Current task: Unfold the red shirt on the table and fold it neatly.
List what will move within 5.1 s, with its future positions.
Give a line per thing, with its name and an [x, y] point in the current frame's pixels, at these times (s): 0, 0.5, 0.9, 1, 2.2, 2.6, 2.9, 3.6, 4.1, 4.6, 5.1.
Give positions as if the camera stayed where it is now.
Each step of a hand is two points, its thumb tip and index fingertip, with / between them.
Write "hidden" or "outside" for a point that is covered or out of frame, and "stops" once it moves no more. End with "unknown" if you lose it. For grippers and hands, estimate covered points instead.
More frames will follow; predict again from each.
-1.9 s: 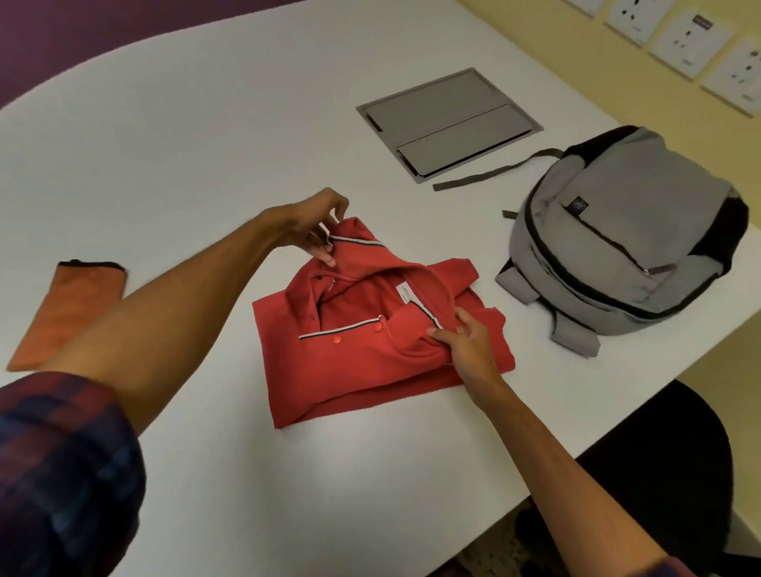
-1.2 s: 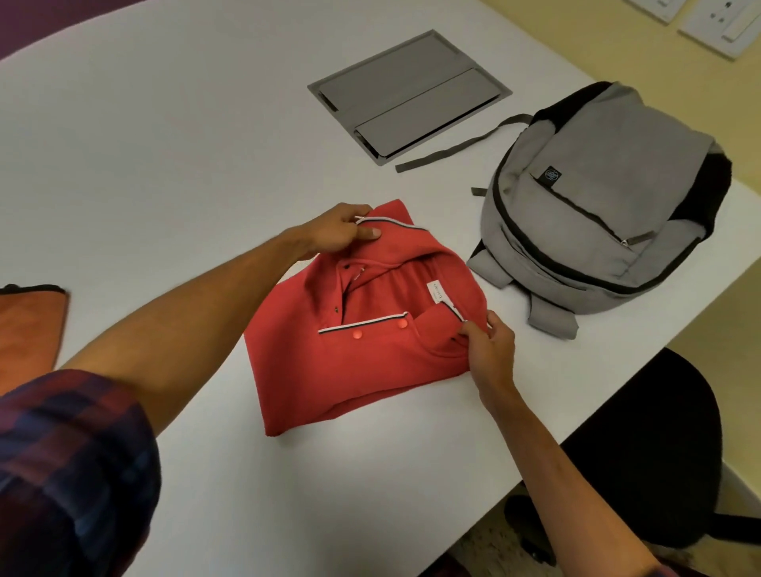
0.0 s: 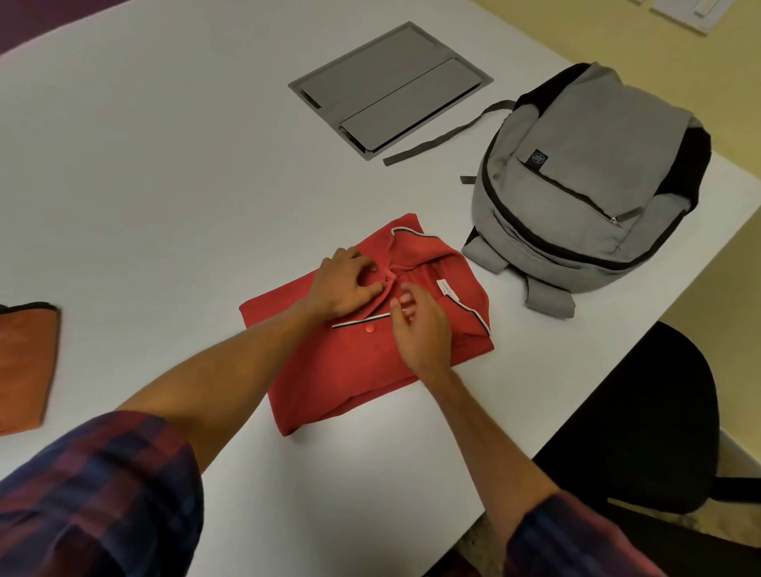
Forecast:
red polo shirt: [366, 327] [367, 326] [365, 326] [365, 326] [331, 266] [312, 271] [314, 320] [309, 316] [306, 316] [304, 307] [310, 307]
left hand: [384, 285]/[371, 271] [372, 299]/[384, 286] [358, 284]/[336, 247] [356, 283]/[336, 249] [282, 205]/[291, 210] [242, 302]/[253, 288] [263, 326]/[261, 325] [246, 303]/[245, 302] [249, 300]/[223, 298] [241, 278]/[237, 272] [257, 279]/[236, 282]
right hand: [395, 305]/[404, 291] [428, 295]/[451, 253] [403, 323]/[408, 308] [408, 337]/[411, 333] [389, 230]/[394, 232] [366, 267]/[369, 260] [363, 298]/[376, 305] [342, 289]/[383, 271] [350, 290]/[370, 257] [335, 294]/[359, 257] [333, 300]/[348, 270]

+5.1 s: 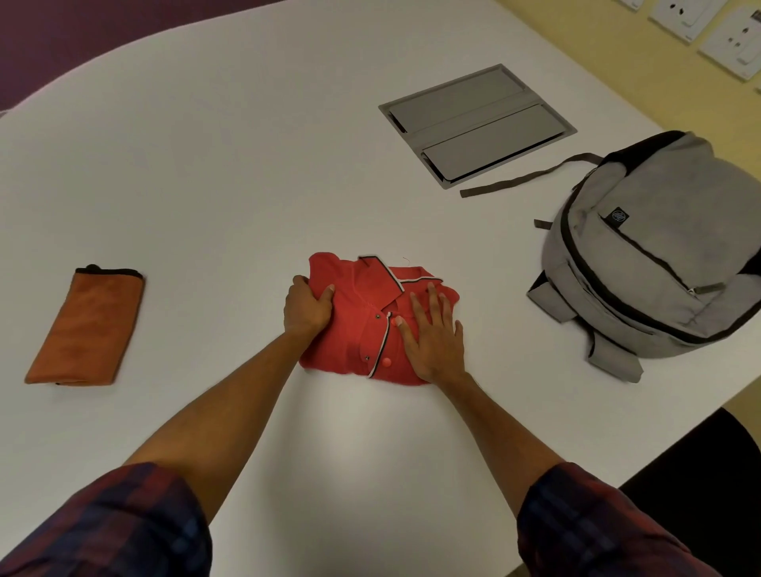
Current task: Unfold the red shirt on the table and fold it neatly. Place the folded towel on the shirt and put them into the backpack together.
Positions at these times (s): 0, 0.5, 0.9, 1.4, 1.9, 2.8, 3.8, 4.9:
red polo shirt: [375, 320] [371, 326] [381, 325] [381, 325] [381, 325] [381, 325] [377, 325] [257, 370]
orange towel with black trim: [89, 327] [89, 327] [89, 327] [92, 326] [199, 293] [381, 318] [374, 319] [248, 367]
left hand: [331, 285]/[308, 284] [305, 305]/[291, 318] [135, 331]/[104, 327] [98, 372]/[68, 342] [167, 336]/[161, 307] [333, 353]/[359, 316] [341, 318]/[310, 310] [195, 380]/[152, 359]
right hand: [401, 319]/[417, 292] [387, 316]/[395, 297] [233, 318]/[226, 308] [150, 328]/[153, 321] [192, 266]/[220, 287] [422, 337]/[440, 329] [390, 329]/[427, 296] [273, 388]/[304, 331]

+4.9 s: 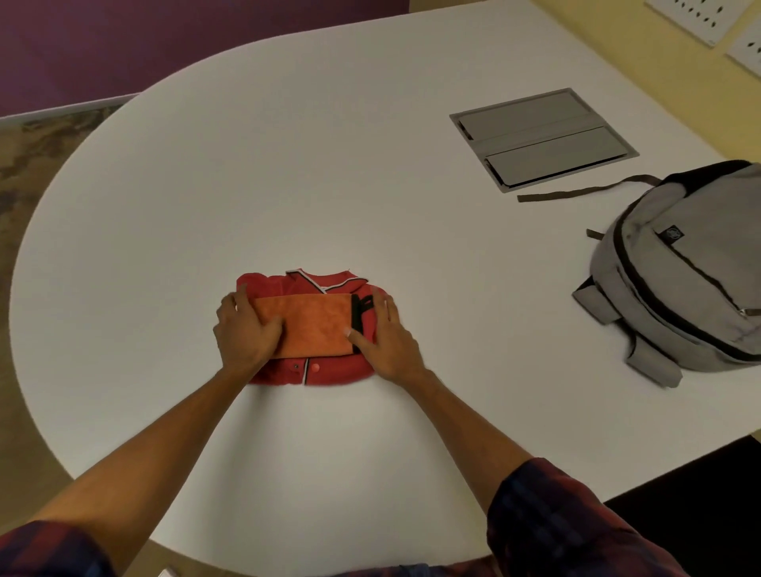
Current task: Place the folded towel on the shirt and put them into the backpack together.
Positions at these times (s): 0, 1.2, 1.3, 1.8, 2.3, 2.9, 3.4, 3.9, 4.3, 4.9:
red polo shirt: [313, 331] [289, 321] stops
orange towel with black trim: [307, 325] [277, 321] stops
gray and black backpack: [690, 268] [748, 263] [746, 264] [680, 268] [550, 300] [532, 314] [537, 319] [538, 316] [528, 308] [525, 301]
left hand: [276, 315]/[244, 293] [654, 273]/[603, 257] [638, 280]/[600, 261] [570, 290]/[540, 273] [472, 355]/[442, 335] [452, 361]/[445, 352] [470, 363]/[444, 330] [464, 346]/[439, 314] [415, 278]/[415, 257] [414, 264]/[411, 265]
right hand: [342, 329]/[371, 289] [723, 334]/outside [714, 337]/outside [652, 347]/[714, 334] [569, 379]/[610, 339] [528, 383]/[533, 369] [524, 383]/[523, 384] [536, 382]/[549, 391] [534, 354]/[535, 347] [424, 272]/[424, 259]

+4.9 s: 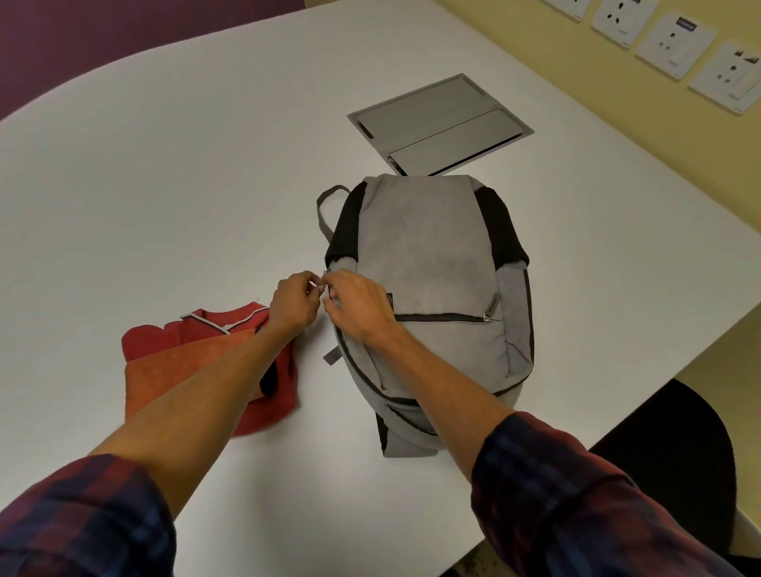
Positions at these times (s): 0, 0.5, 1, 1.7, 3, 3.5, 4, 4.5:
left hand: [319, 284]/[318, 284] [313, 290]/[315, 286] [326, 274]/[328, 281] [325, 270]/[318, 267] [472, 404]/[468, 389] [483, 362]/[482, 367] [487, 337]/[492, 338] [462, 371]/[462, 363]
right hand: [324, 294]/[323, 279] [321, 279]/[324, 298] [326, 269]/[334, 280] [366, 382]/[377, 409] [499, 391]/[497, 395] [550, 340]/[545, 340] [540, 270]/[536, 273] [519, 268]/[514, 267]

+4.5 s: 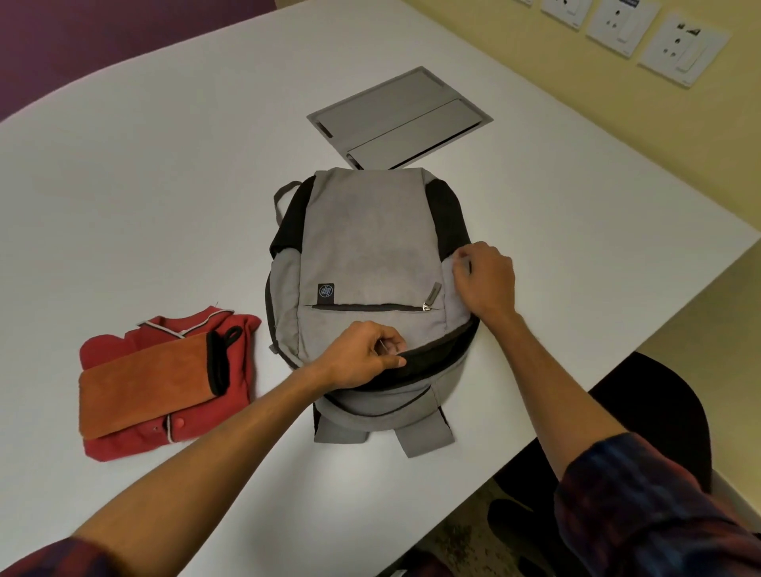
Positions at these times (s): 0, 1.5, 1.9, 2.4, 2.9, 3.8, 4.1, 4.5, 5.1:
red polo shirt: [169, 384] [176, 376] [144, 363] [149, 348] [198, 354] [289, 337] [326, 335] [415, 324] [488, 241]
orange towel with black trim: [152, 384] [170, 372] [128, 322] [144, 279] [180, 321] [299, 296] [318, 279] [406, 241] [503, 147]
left hand: [402, 360]/[405, 353] [111, 384]/[114, 387] [10, 384]/[73, 370] [78, 339]/[145, 327] [125, 348]/[169, 318] [224, 325]/[281, 301] [265, 315]/[331, 296] [361, 399]/[367, 367] [381, 232]/[369, 246]
right hand: [462, 256]/[460, 254] [168, 416]/[152, 368] [140, 360]/[143, 356] [62, 352]/[105, 330] [132, 347]/[149, 336] [235, 400]/[284, 306] [307, 365]/[328, 290] [401, 319]/[410, 284] [489, 227]/[503, 190]

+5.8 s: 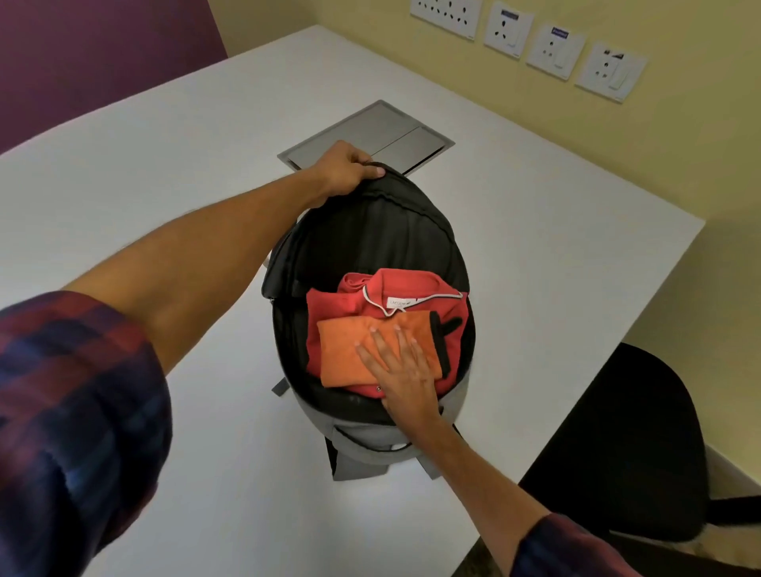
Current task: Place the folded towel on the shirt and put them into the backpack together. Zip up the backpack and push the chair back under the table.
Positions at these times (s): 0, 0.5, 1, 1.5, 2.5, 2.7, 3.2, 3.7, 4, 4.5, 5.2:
red polo shirt: [384, 333] [369, 338] [373, 343] [371, 342] [367, 326] [360, 325] [364, 330] [396, 342] [396, 342] hidden hidden
orange towel with black trim: [378, 349] [361, 346] [367, 343] [367, 344] [372, 319] [361, 325] [369, 328] [388, 335] [388, 335] hidden hidden
gray and black backpack: [371, 312] [370, 302] [372, 300] [368, 300] [366, 295] [366, 292] [366, 295] [368, 312] [372, 312] [365, 316] [361, 316]
left hand: [380, 173]/[372, 186] [373, 135]/[368, 151] [378, 133]/[372, 150] [374, 139]/[368, 157] [365, 138]/[360, 158] [357, 133]/[354, 153] [363, 145]/[360, 162] [376, 219]/[379, 233] [386, 326]/[402, 323] [414, 393]/[396, 398] [443, 293]/[445, 277]
right hand: [386, 401]/[364, 345] [344, 342]/[362, 312] [359, 329]/[385, 302] [393, 329]/[422, 317] [401, 294]/[439, 282] [391, 294]/[420, 276] [347, 339]/[364, 309] [465, 278]/[460, 276] [482, 270]/[472, 266] [457, 282]/[452, 277] [472, 274]/[471, 279]

